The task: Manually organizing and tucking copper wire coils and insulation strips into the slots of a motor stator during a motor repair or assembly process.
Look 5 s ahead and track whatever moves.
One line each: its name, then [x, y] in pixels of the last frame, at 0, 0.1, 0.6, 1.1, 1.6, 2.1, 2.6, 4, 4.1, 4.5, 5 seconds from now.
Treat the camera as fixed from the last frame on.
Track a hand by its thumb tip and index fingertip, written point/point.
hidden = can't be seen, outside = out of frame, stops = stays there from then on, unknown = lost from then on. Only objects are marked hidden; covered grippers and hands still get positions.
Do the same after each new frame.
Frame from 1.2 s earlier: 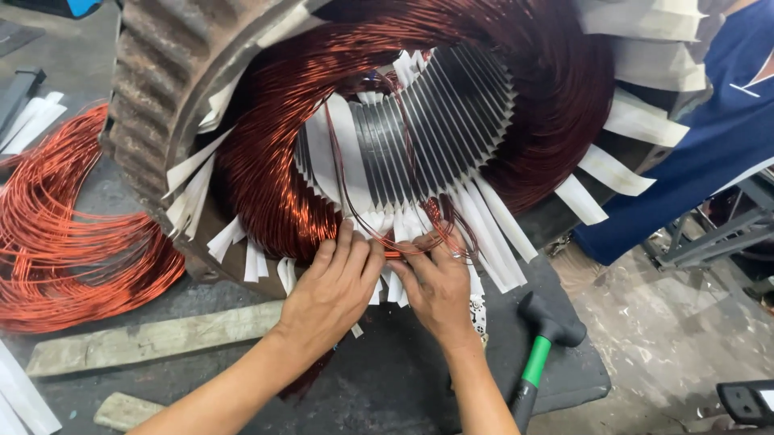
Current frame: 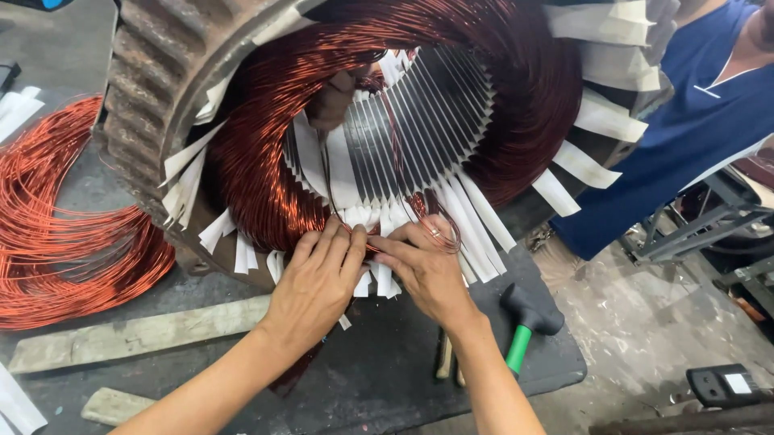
left hand: [364, 262]/[364, 231] [376, 263]/[363, 227] [364, 253]/[357, 241] [371, 251]/[358, 247] [373, 254]/[360, 247] [374, 252]/[360, 243] [374, 254]/[360, 242] [375, 254]/[360, 248] stops
right hand: [378, 258]/[369, 245] [379, 257]/[369, 245] [378, 259]/[373, 247] [383, 252]/[381, 251] [383, 245]/[382, 249] [385, 243]/[384, 248] [384, 244]/[382, 247] [387, 250]/[375, 240] stops

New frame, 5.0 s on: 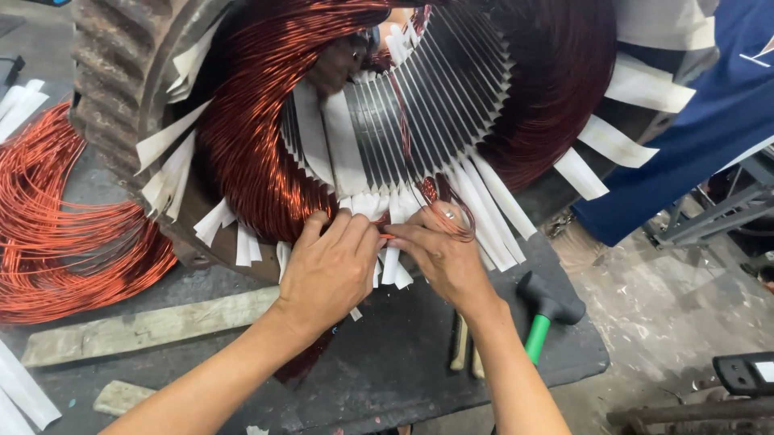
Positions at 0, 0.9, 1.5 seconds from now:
left hand: [377, 245]/[369, 240] [381, 246]/[370, 244] [380, 275]/[377, 226]
right hand: [391, 240]/[385, 230] [396, 239]/[408, 241] [394, 238]/[395, 235]

